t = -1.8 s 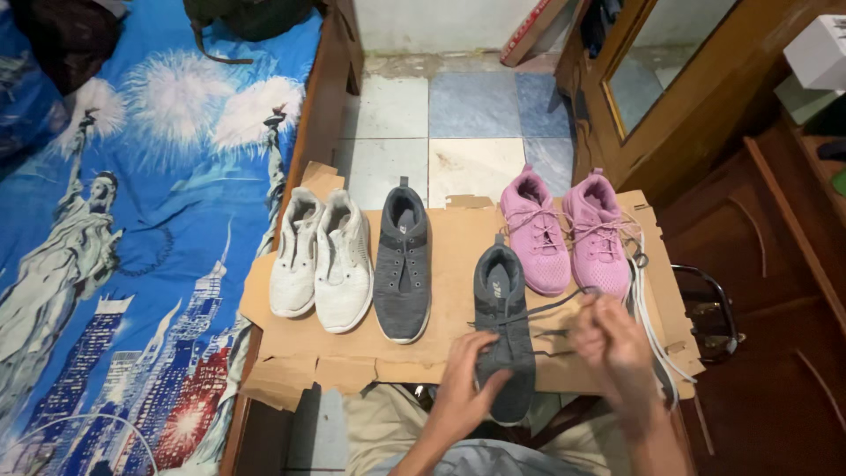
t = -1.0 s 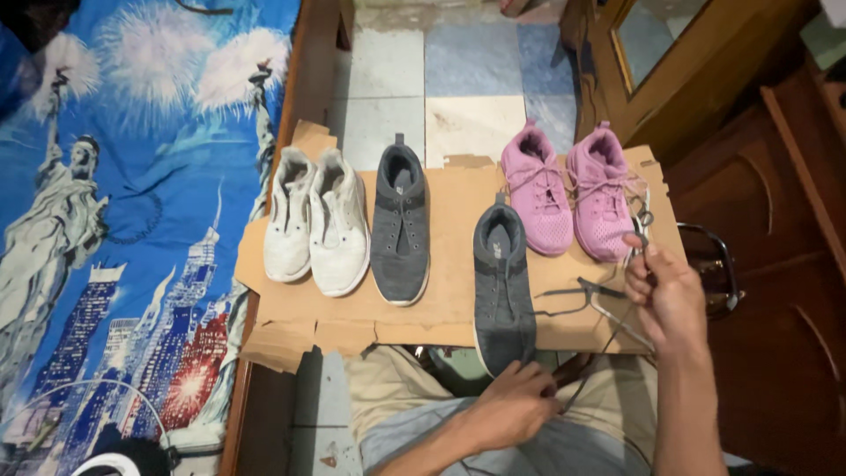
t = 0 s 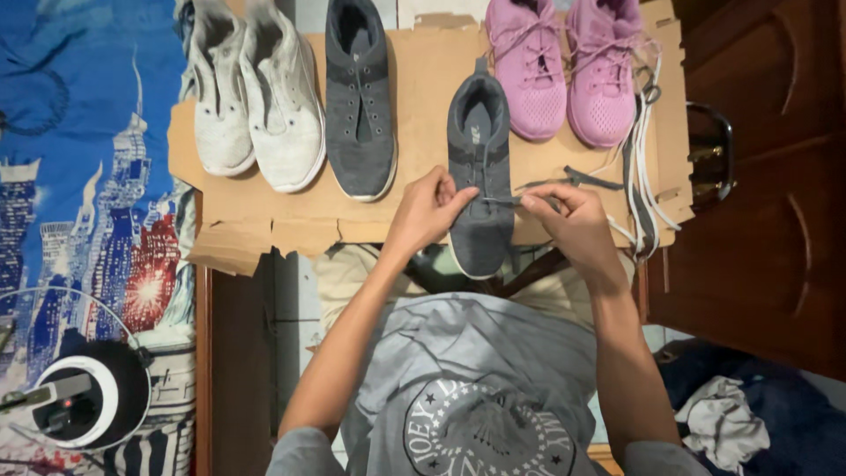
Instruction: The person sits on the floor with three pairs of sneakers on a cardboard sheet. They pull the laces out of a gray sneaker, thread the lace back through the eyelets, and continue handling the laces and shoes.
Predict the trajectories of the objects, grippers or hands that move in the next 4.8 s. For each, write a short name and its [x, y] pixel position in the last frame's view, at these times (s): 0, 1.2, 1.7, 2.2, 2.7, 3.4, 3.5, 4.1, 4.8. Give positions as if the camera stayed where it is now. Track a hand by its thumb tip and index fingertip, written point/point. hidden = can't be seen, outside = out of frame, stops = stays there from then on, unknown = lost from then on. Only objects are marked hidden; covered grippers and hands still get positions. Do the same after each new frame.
dark gray sneaker: [480, 175] [465, 173] [457, 172] [461, 173] [475, 176] [483, 184] stops
dark gray shoelace: [513, 201] [466, 219] [444, 220] [445, 218] [457, 221] [470, 220] [468, 221] [428, 193] [445, 171]
left hand: [471, 192]/[448, 198] [440, 200]/[433, 203] [425, 204]/[421, 209] [432, 205]/[429, 209] [448, 226]/[447, 229] [462, 224]/[456, 224] [457, 224]/[454, 226] [421, 194]/[421, 215] [458, 199]/[454, 209]
right hand: [528, 203]/[524, 200] [467, 221]/[462, 210] [447, 227]/[444, 217] [451, 222]/[453, 220] [463, 218]/[461, 213] [479, 224]/[477, 216] stops

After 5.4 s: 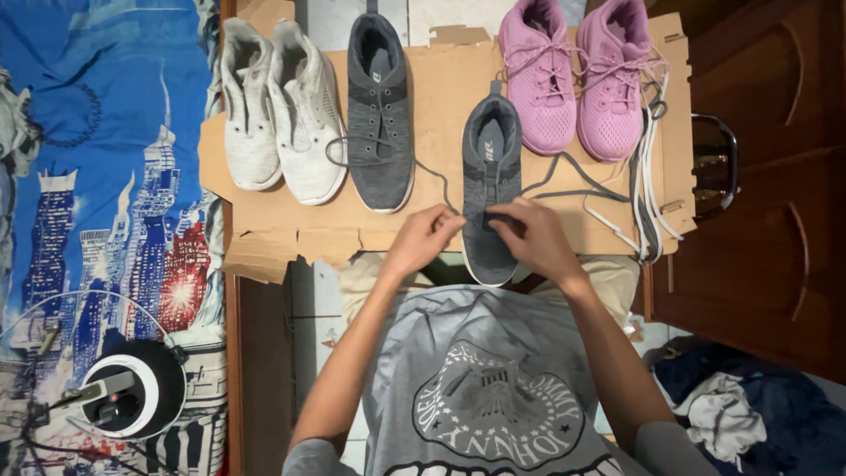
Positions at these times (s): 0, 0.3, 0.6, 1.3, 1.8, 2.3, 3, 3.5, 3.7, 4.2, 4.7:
dark gray shoelace: [439, 182] [446, 168] [418, 185] [449, 162] [411, 181] [422, 183] [428, 188] [426, 187] [432, 186] [448, 174] [448, 175]
left hand: [462, 220]/[456, 225] [449, 201]/[454, 200] [391, 174]/[397, 176] [461, 215]/[460, 211] [430, 203]/[435, 196] [446, 215]/[456, 213] [457, 234]/[457, 222] [457, 224]/[449, 224] [473, 238]/[452, 229] [485, 236]/[490, 215] [468, 225]/[474, 221]
right hand: [494, 226]/[490, 212] [516, 207]/[507, 190] [530, 209]/[537, 202] [504, 240]/[520, 235] [511, 196]/[516, 206] [502, 203]/[507, 202] [504, 227]/[506, 219] [484, 232]/[484, 218] [482, 230]/[486, 226] [495, 237]/[504, 234] [486, 230]/[488, 226]

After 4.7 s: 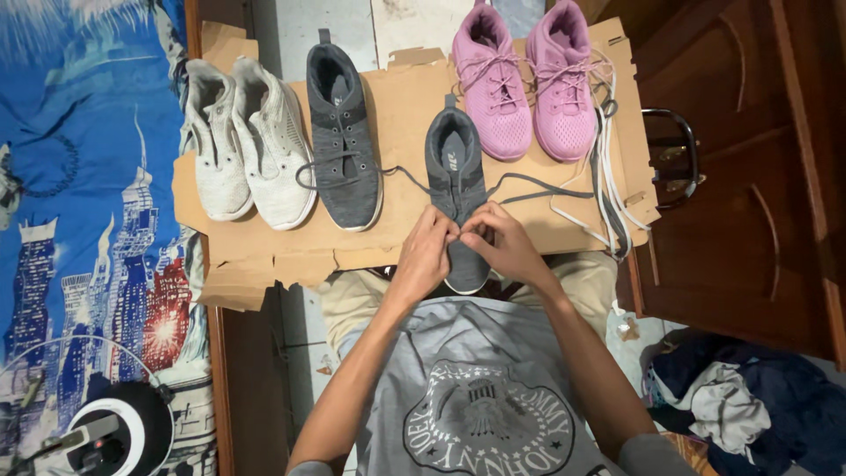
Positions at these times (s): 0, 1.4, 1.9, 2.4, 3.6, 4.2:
dark gray sneaker: [457, 198] [461, 200] [457, 197] [460, 200] [476, 200] [474, 199]
dark gray shoelace: [423, 189] [414, 211] [427, 230] [526, 195] [533, 194] [528, 217]
left hand: [447, 236]/[452, 231] [460, 230]/[465, 227] [487, 261]/[498, 246] [461, 232]/[458, 224] [480, 234]/[480, 226] [476, 239]/[477, 227]
right hand: [466, 240]/[468, 235] [490, 209]/[483, 241] [470, 241]/[466, 241] [568, 184]/[563, 196] [552, 195]/[560, 167] [529, 209]/[531, 210]

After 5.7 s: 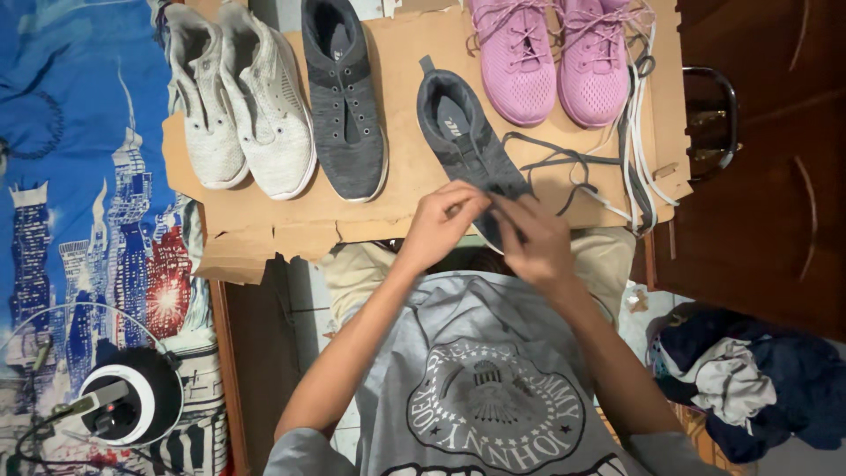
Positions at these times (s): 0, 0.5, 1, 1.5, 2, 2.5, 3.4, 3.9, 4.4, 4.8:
dark gray shoelace: [555, 212] [552, 219] [554, 214] [551, 216] [549, 218] [547, 217] [549, 217] [548, 216] [557, 219] [555, 160]
left hand: [483, 205]/[486, 200] [469, 222]/[475, 214] [487, 235]/[488, 241] [467, 203]/[476, 197] [463, 204]/[469, 202] [468, 205]/[468, 204] [491, 194]/[480, 198] [480, 204]/[485, 197] [479, 170]/[477, 159] [490, 196]/[494, 186]
right hand: [501, 216]/[496, 196] [490, 245]/[476, 209] [498, 228]/[494, 225] [486, 222]/[490, 217] [473, 222]/[482, 230] [469, 217]/[478, 227] [476, 209]/[484, 205] [472, 214]/[487, 212] [482, 199]/[485, 188] [603, 84]/[589, 106]

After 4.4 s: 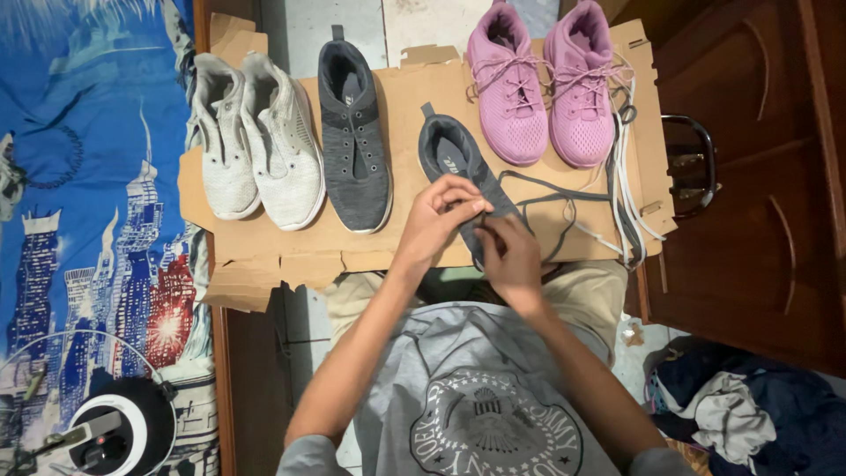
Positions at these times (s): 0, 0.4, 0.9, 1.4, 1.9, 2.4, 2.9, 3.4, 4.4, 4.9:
dark gray shoelace: [553, 251] [549, 196] [511, 170] [500, 185] [500, 177] [511, 177] [514, 181] [507, 193] [531, 159] [558, 146]
left hand: [477, 204]/[475, 194] [488, 229]/[491, 220] [488, 222]/[492, 218] [483, 209]/[487, 211] [480, 209]/[485, 206] [492, 226]/[490, 211] [492, 225]/[488, 217] [491, 227]/[489, 220] [490, 228]/[490, 221] [494, 240]/[490, 226]
right hand: [480, 231]/[483, 222] [590, 128]/[579, 147] [514, 252]/[532, 230] [525, 285]/[525, 287] [503, 224]/[521, 187] [505, 204]/[506, 204] [506, 201]/[505, 199] [500, 223]/[500, 221] [537, 167]/[529, 167] [595, 134]/[583, 134]

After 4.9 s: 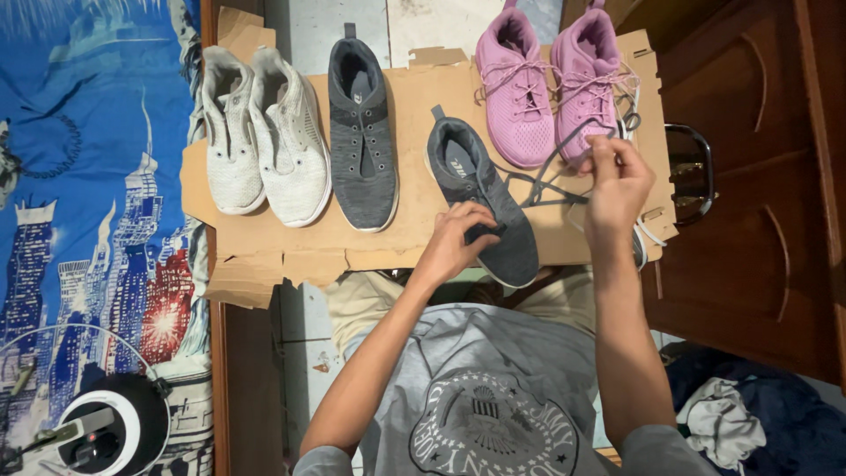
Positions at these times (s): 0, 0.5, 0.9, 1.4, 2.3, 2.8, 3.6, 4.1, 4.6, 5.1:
dark gray sneaker: [482, 201] [481, 201] [481, 200] [481, 200] [459, 195] [460, 197] [464, 230] [419, 231] [411, 230] [411, 230]
dark gray shoelace: [562, 151] [518, 171] [518, 171] [519, 162] [538, 169] [544, 202] [561, 228] [576, 190] [580, 183] [651, 177]
left hand: [496, 243]/[492, 229] [494, 238]/[489, 230] [493, 238]/[488, 230] [493, 238]/[488, 224] [489, 279]/[427, 217] [440, 276]/[415, 200] [421, 279]/[431, 204] [527, 225]/[531, 174] [607, 152]/[597, 175] [620, 185]/[612, 204]
right hand: [598, 140]/[587, 140] [523, 202]/[519, 196] [513, 220]/[515, 215] [518, 199]/[521, 195] [492, 227]/[490, 189] [498, 232]/[496, 227] [533, 222]/[530, 218] [607, 177]/[603, 170] [624, 189]/[591, 186] [693, 164]/[671, 154]

